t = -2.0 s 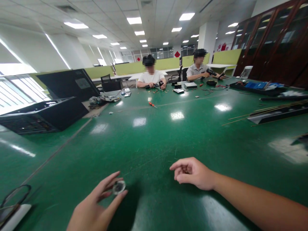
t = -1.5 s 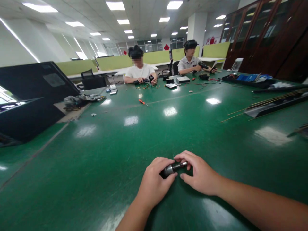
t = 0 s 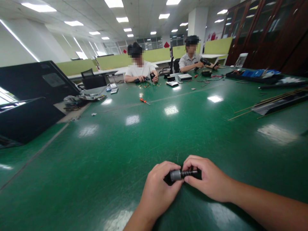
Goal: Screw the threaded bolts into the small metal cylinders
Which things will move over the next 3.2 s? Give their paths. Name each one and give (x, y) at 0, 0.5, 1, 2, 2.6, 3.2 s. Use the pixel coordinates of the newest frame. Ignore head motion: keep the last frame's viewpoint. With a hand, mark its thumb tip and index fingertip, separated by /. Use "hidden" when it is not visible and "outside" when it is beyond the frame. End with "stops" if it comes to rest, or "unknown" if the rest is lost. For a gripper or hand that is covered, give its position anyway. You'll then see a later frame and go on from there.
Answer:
metal cylinder with threaded bolt: (180, 175) (180, 175) (180, 174) (177, 172) (176, 171) (175, 169)
left hand: (179, 180)/(182, 173) (180, 180)/(182, 172) (179, 180)/(182, 172) (178, 175)/(179, 169) (177, 175)/(178, 168) (176, 174)/(175, 166)
right hand: (188, 179)/(185, 177) (187, 179)/(186, 177) (186, 178)/(187, 176) (184, 170)/(187, 178) (186, 163)/(189, 177) (189, 159)/(197, 177)

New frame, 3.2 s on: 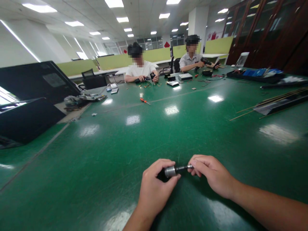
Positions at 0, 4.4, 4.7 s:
right hand: (190, 160)/(198, 179) (198, 228)/(181, 212) (190, 178)/(183, 167)

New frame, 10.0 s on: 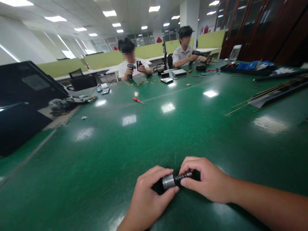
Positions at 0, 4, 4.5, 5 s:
metal cylinder with threaded bolt: hidden hidden (176, 179) (170, 176)
right hand: (183, 183)/(182, 182) (184, 220)/(173, 200) (184, 186)/(178, 177) (182, 186)/(186, 189)

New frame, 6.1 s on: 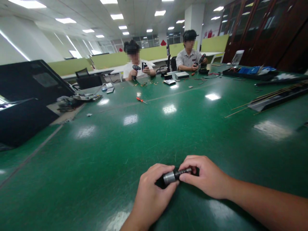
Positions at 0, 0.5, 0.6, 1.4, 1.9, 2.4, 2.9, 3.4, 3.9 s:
metal cylinder with threaded bolt: (174, 176) (174, 176) (174, 176) (174, 175) (174, 175) (172, 175) (170, 174) (169, 174) (168, 171)
left hand: (175, 181)/(177, 172) (174, 181)/(176, 171) (175, 182)/(176, 171) (174, 181)/(175, 171) (176, 180)/(175, 169) (174, 180)/(174, 169) (172, 179)/(173, 168) (172, 176)/(171, 169) (171, 175)/(169, 166)
right hand: (180, 177)/(178, 177) (181, 176)/(179, 176) (182, 176)/(180, 175) (182, 175)/(180, 175) (182, 176)/(181, 176) (182, 175)/(181, 175) (182, 175)/(182, 176) (181, 175)/(182, 176) (186, 156)/(191, 172)

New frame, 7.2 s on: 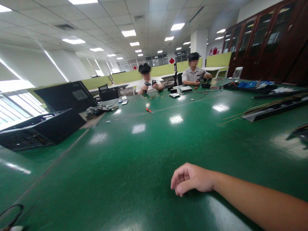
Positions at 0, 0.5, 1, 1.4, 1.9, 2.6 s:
right hand: (178, 196)/(172, 190) (177, 196)/(172, 189) (176, 184)/(170, 170) (178, 176)/(172, 162) (176, 174)/(173, 172) (177, 176)/(175, 174)

